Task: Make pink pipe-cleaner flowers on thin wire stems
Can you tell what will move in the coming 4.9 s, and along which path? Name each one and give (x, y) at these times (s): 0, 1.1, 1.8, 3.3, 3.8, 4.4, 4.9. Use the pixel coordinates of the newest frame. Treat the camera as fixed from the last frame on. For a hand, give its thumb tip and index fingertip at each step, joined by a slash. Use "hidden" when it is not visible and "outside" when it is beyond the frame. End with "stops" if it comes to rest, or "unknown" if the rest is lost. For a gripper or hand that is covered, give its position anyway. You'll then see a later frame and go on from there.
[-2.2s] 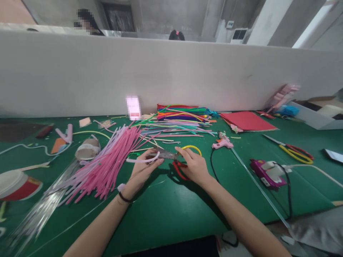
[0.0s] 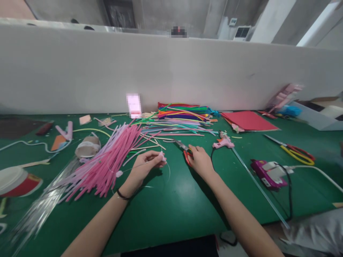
scissors with one red and one yellow handle loop: (186, 151) (196, 151) stops
thin wire stem with pale pink pipe-cleaner buds: (120, 173) (127, 176) (128, 176) (161, 179) (165, 191) (162, 200) (165, 202)
short pale pink pipe-cleaner piece: (140, 151) (140, 151) (140, 151) (141, 155) (147, 150) (164, 160) (178, 162)
left hand: (164, 156)/(164, 156) (173, 167)/(168, 169) (173, 167)/(167, 170) (141, 156)/(142, 154) (145, 151)/(148, 150) (166, 161)/(166, 157) (161, 161)/(162, 152)
right hand: (190, 154)/(189, 146) (170, 161)/(169, 164) (170, 160)/(169, 165) (180, 151)/(179, 149) (175, 155)/(173, 154) (169, 162)/(166, 161) (185, 158)/(186, 161)

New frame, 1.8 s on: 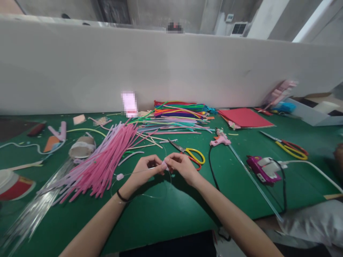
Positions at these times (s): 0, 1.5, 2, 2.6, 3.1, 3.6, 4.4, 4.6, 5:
thin wire stem with pale pink pipe-cleaner buds: (120, 176) (156, 178) (160, 191) (157, 200) (159, 201) stops
short pale pink pipe-cleaner piece: (130, 155) (137, 154) (142, 150) (159, 159) (172, 161) (173, 167) (166, 163) stops
left hand: (169, 166)/(164, 169) (137, 156)/(138, 154) (141, 150)/(144, 149) (162, 160)/(162, 156) (158, 160)/(158, 151) (156, 161)/(155, 161) (153, 158)/(152, 160) (153, 157)/(152, 159) (156, 161)/(158, 155)
right hand: (165, 159)/(166, 164) (176, 149)/(176, 148) (172, 154)/(170, 153) (165, 161)/(163, 160) (181, 156)/(183, 159) (182, 161)/(185, 163) (177, 163)/(175, 164) stops

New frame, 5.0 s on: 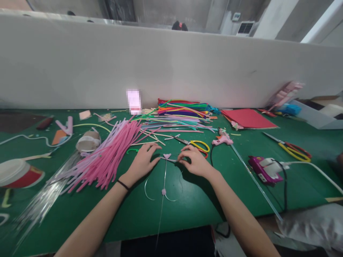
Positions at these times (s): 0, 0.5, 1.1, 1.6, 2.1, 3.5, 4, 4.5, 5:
short pale pink pipe-cleaner piece: (170, 160) (170, 159) (168, 161) (166, 158) stops
left hand: (159, 157)/(161, 151) (161, 158)/(161, 159) (161, 159)/(162, 161) (160, 159)/(162, 160) (163, 157)/(163, 159) (160, 155)/(162, 151) (162, 156)/(162, 154) (163, 156)/(164, 158) (164, 156)/(163, 158)
right hand: (181, 162)/(178, 162) (180, 162)/(177, 160) (175, 163)/(173, 163) (169, 160)/(168, 162) (167, 160)/(168, 161) (167, 158)/(166, 159) stops

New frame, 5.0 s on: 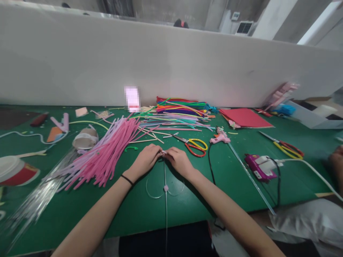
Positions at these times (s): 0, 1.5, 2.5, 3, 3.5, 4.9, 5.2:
thin wire stem with pale pink pipe-cleaner buds: (166, 188) (165, 187) (166, 187) (165, 186) (165, 186) (172, 177) (170, 177)
left hand: (162, 154)/(162, 156) (165, 155)/(163, 155) (160, 151)/(155, 155) (164, 155)/(163, 155) (164, 155)/(164, 156) (156, 151)/(156, 152) (155, 151)/(154, 152)
right hand: (165, 155)/(162, 156) (165, 153)/(162, 153) (167, 156)/(163, 152) (166, 155)/(167, 152) (164, 155)/(164, 156) (172, 148)/(172, 150) (170, 149)/(171, 150)

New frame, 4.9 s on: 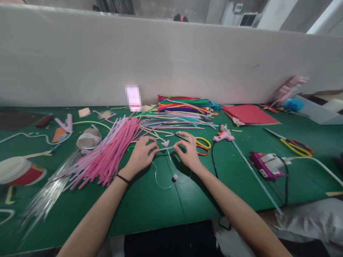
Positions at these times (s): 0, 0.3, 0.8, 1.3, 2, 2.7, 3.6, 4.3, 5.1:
thin wire stem with pale pink pipe-cleaner buds: (175, 176) (173, 176) (179, 176) (191, 149) (182, 150) (181, 142) (168, 120) (183, 148) (185, 155)
short pale pink pipe-cleaner piece: (166, 148) (163, 149) (169, 144) (168, 123) (164, 116) (163, 110) (162, 110) (158, 117) (150, 135)
left hand: (159, 150)/(158, 151) (157, 150)/(157, 151) (169, 146)/(171, 141) (171, 128)/(167, 121) (158, 121)/(162, 108) (165, 115)/(164, 111) (166, 116)/(169, 115) (162, 116)/(167, 121) (160, 112)/(163, 126)
right hand: (175, 147)/(175, 149) (173, 148)/(174, 149) (174, 141)/(174, 142) (174, 118)/(174, 121) (173, 115)/(171, 114) (170, 111)/(170, 112) (166, 111)/(165, 109) (161, 109)/(171, 115) (158, 109)/(161, 110)

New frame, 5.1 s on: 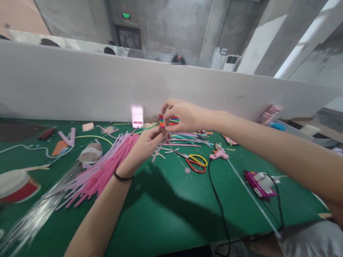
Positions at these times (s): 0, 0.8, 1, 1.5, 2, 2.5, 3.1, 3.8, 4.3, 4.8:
thin wire stem with pale pink pipe-cleaner buds: (187, 170) (186, 175) (186, 169) (186, 169) (189, 174) (188, 178) (186, 177) (188, 169) (187, 169) (182, 165)
short pale pink pipe-cleaner piece: (158, 151) (160, 155) (160, 153) (161, 152) (162, 155) (162, 154) (167, 136) (173, 138) (172, 139) (163, 137)
left hand: (168, 132)/(169, 143) (170, 138)/(171, 144) (168, 136)/(169, 143) (171, 136)/(171, 143) (171, 139)/(172, 144) (171, 139)/(172, 145) (169, 134)/(169, 141) (171, 135)/(172, 144) (169, 141)/(165, 148) (165, 138)/(161, 146)
right hand: (166, 130)/(167, 131) (170, 134)/(169, 135) (169, 127)/(168, 128) (169, 134)/(175, 137) (168, 136)/(170, 135) (169, 137)/(172, 137) (167, 146)/(166, 147) (168, 143)/(167, 145) (168, 145)/(167, 148) (173, 122)/(173, 117)

